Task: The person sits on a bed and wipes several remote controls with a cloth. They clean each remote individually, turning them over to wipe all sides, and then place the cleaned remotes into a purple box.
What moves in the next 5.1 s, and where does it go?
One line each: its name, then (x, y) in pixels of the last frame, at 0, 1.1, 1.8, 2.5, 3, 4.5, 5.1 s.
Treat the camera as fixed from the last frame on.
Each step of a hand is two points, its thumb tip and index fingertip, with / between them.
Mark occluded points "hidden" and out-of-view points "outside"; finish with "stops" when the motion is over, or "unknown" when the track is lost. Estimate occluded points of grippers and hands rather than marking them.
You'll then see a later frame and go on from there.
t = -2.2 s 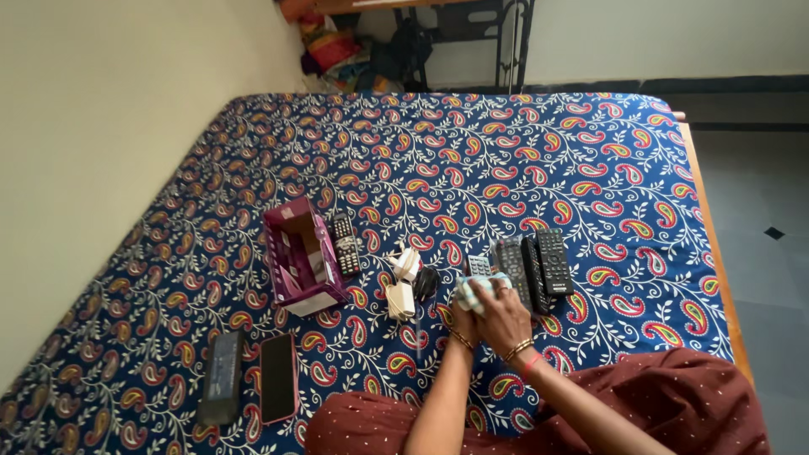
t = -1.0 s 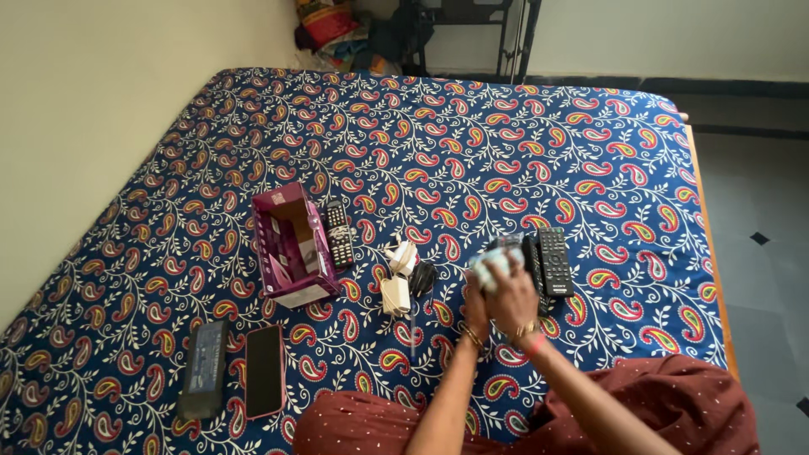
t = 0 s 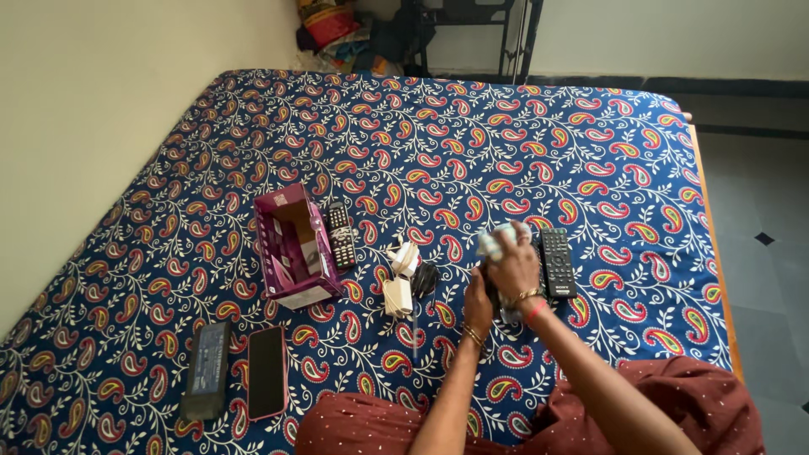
light blue and white cloth: (501, 240) (511, 238) (514, 244) (502, 255) (517, 282) (516, 249) (518, 297)
short black remote: (490, 278) (505, 279) (507, 289) (489, 283) (470, 273) (464, 279) (464, 279)
plastic-wrapped remote: (517, 262) (517, 262) (517, 262) (517, 262) (517, 262) (518, 306) (507, 298)
left hand: (472, 269)/(496, 265) (505, 275)/(510, 256) (505, 276)/(521, 270) (483, 278)/(498, 270) (465, 272)/(459, 260) (503, 284)/(506, 273) (491, 282)/(516, 276)
right hand: (492, 253)/(493, 234) (511, 237)/(521, 224) (509, 245)/(518, 231) (501, 260)/(513, 248) (517, 284)/(528, 271) (505, 262)/(508, 240) (508, 316)/(513, 287)

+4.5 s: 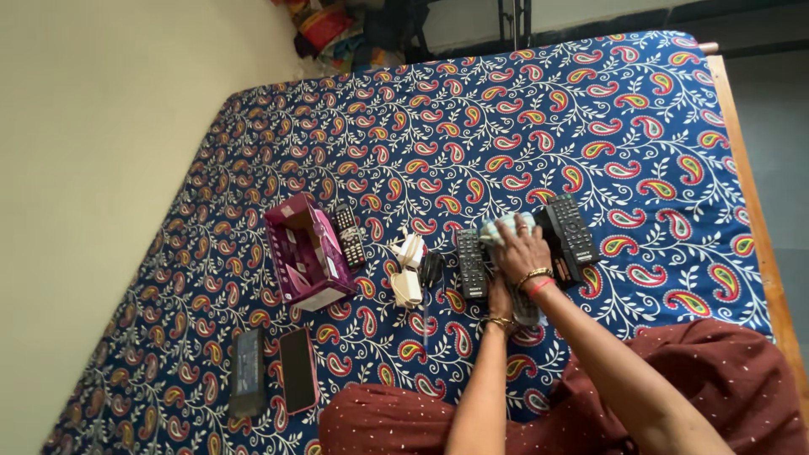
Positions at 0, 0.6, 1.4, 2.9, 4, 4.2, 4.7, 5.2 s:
light blue and white cloth: (506, 229) (511, 276) (511, 288) (498, 240) (507, 274) (510, 281) (495, 237) (518, 297)
left hand: (502, 264)/(506, 253) (489, 265)/(514, 255) (484, 268)/(511, 258) (487, 270)/(508, 257) (490, 273)/(508, 261) (492, 271)/(508, 259) (484, 268)/(506, 254) (482, 265)/(510, 255)
right hand: (496, 243)/(497, 221) (504, 296)/(505, 267) (508, 311)/(505, 278) (491, 257)/(484, 233) (506, 302)/(495, 272) (508, 306)/(498, 275) (490, 251)/(482, 228) (515, 325)/(508, 292)

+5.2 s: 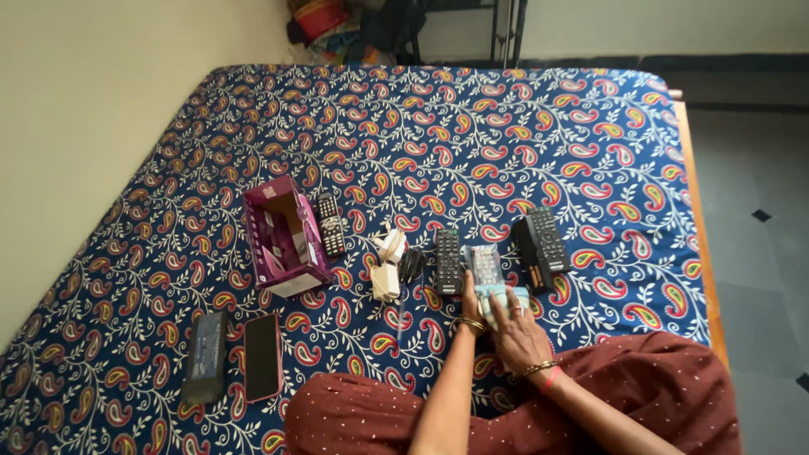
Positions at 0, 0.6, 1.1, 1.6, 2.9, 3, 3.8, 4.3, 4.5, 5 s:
light blue and white cloth: (502, 300) (509, 286) (471, 245) (474, 299) (470, 273) (471, 262) (472, 274) (474, 268) (473, 293) (473, 251)
plastic-wrapped remote: (489, 284) (494, 291) (482, 299) (479, 292) (470, 297) (470, 298) (480, 294) (478, 306) (477, 291) (481, 300)
left hand: (468, 266)/(495, 259) (479, 270)/(472, 255) (486, 276)/(482, 257) (475, 275)/(490, 259) (458, 279)/(482, 266) (459, 278)/(481, 265) (459, 281)/(483, 267) (453, 282)/(475, 267) (456, 284)/(481, 269) (453, 280)/(474, 266)
right hand: (496, 326)/(493, 294) (516, 305)/(509, 281) (469, 261)/(461, 238) (467, 327)/(463, 292) (465, 290)/(462, 264) (462, 277)/(460, 252) (464, 295)/(462, 266) (461, 284)/(462, 256) (463, 318)/(462, 285) (459, 265)/(461, 240)

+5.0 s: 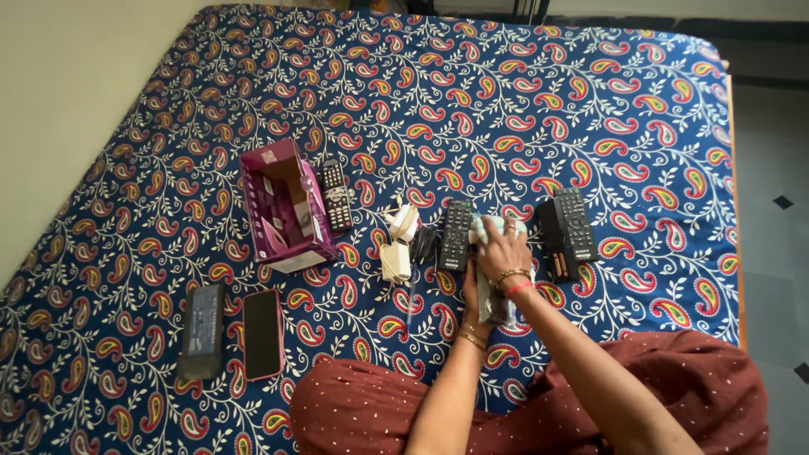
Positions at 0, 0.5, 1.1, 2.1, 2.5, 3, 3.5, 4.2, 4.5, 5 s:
light blue and white cloth: (496, 230) (497, 274) (496, 231) (495, 244) (509, 270) (524, 256) (520, 245) (514, 260) (521, 212) (511, 264)
plastic-wrapped remote: (498, 281) (496, 273) (500, 283) (497, 282) (502, 269) (517, 266) (511, 287) (507, 266) stops
left hand: (470, 258)/(493, 244) (467, 262)/(504, 247) (473, 259)/(494, 242) (474, 259)/(496, 242) (481, 250)/(510, 241) (512, 250)/(514, 245) (509, 261)/(510, 248) (505, 252)/(512, 238) (502, 249)/(502, 234) (501, 255)/(511, 244)
right hand: (480, 244)/(483, 217) (480, 296)/(489, 263) (479, 244)/(483, 219) (479, 265)/(484, 231) (486, 293)/(512, 255) (525, 279)/(529, 243) (502, 268)/(505, 240) (503, 282)/(501, 252) (509, 236)/(508, 208) (500, 291)/(498, 261)

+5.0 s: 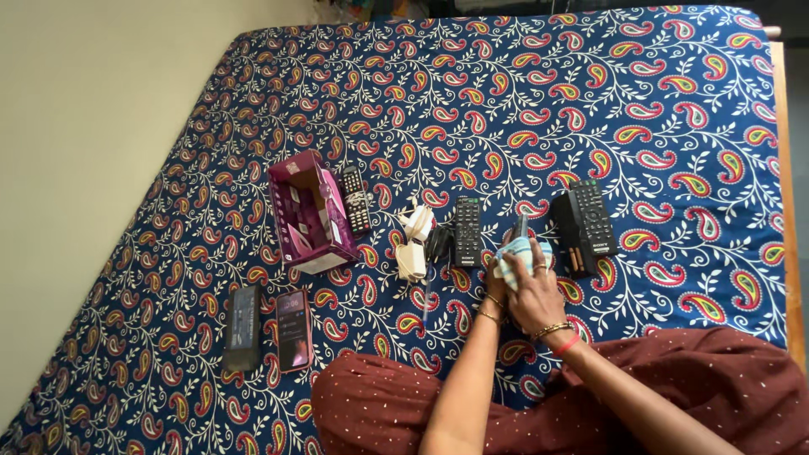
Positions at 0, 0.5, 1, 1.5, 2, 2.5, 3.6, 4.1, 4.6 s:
light blue and white cloth: (521, 258) (524, 210) (517, 248) (520, 226) (512, 243) (518, 211) (612, 232) (578, 216) (550, 215)
plastic-wrapped remote: (521, 259) (519, 267) (517, 256) (515, 264) (514, 255) (513, 266) (496, 227) stops
black remote with exposed batteries: (569, 235) (569, 235) (569, 235) (569, 235) (569, 235) (569, 235) (569, 235) (549, 258) (545, 266)
left hand: (517, 248)/(528, 236) (518, 246)/(521, 234) (522, 252)/(528, 239) (521, 248)/(523, 234) (522, 253)/(526, 239) (519, 250)/(517, 232) (553, 214)/(536, 192) (543, 232)/(555, 214) (534, 237)/(554, 222)
right hand: (511, 286)/(506, 255) (516, 234)/(511, 206) (508, 275)/(501, 244) (513, 254)/(505, 224) (506, 271)/(500, 238) (510, 234)/(507, 205) (623, 221)/(636, 199) (582, 221)/(575, 210) (529, 233)/(533, 199)

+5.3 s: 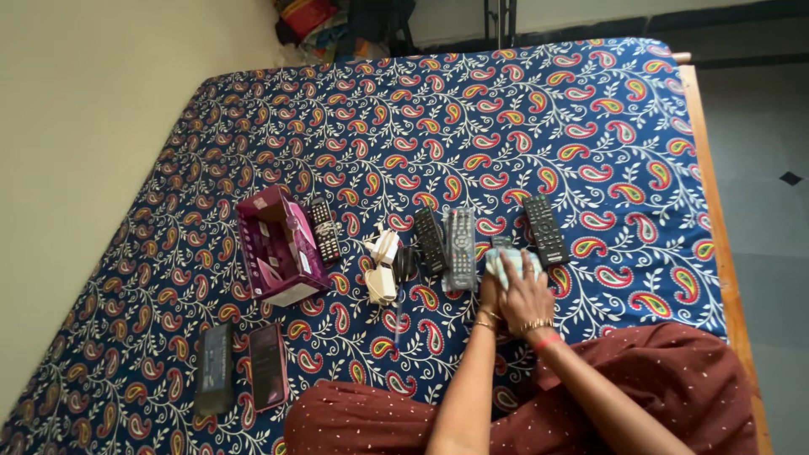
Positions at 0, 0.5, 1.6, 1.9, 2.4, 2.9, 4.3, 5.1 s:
light blue and white cloth: (511, 264) (506, 223) (509, 243) (508, 257) (505, 231) (508, 249) (504, 215) (507, 228)
right hand: (501, 282)/(501, 250) (494, 240)/(494, 209) (499, 264)/(495, 234) (497, 274)/(496, 245) (498, 248)/(491, 217) (499, 265)/(493, 239) (501, 225)/(492, 203) (501, 244)/(490, 214)

